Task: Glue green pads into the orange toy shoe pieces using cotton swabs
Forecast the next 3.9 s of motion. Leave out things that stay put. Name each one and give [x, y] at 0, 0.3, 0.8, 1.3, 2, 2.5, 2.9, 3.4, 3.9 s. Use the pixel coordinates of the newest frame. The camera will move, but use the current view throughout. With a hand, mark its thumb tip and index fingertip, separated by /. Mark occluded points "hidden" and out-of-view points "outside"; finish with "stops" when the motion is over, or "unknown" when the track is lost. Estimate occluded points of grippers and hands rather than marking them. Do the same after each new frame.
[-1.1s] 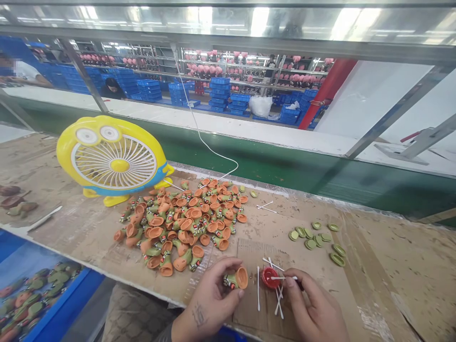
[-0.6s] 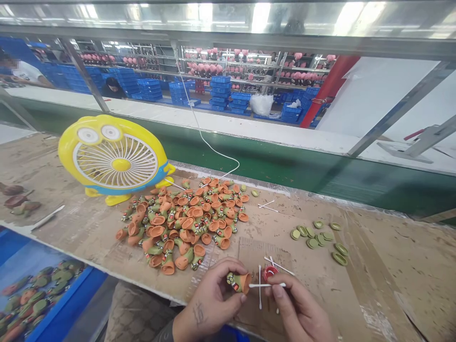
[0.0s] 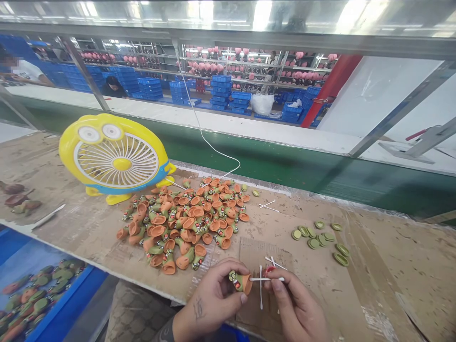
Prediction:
orange and green toy shoe piece: [241, 282] [239, 276] [235, 269] [237, 273] [236, 272] [237, 273] [237, 274] [239, 286] [244, 309]
white cotton swab: [266, 279] [285, 274] [292, 279] [259, 280] [283, 274] stops
green oval pad: [341, 259] [341, 259] [341, 259] [341, 259] [341, 259] [337, 277] [335, 287] [332, 297] [263, 323]
left hand: [248, 299]/[249, 275] [245, 290]/[243, 271] [235, 272]/[239, 257] [237, 277]/[243, 256] [237, 272]/[241, 257] [238, 274]/[242, 260] [238, 277]/[242, 260] [243, 298]/[242, 274] [251, 341]/[248, 297]
right hand: [275, 281]/[266, 283] [289, 275]/[284, 276] [297, 279]/[291, 281] [267, 278]/[259, 281] [318, 264]/[314, 254] [337, 279]/[330, 271] [341, 283]/[328, 275] [333, 302]/[325, 285] [263, 331]/[260, 301]

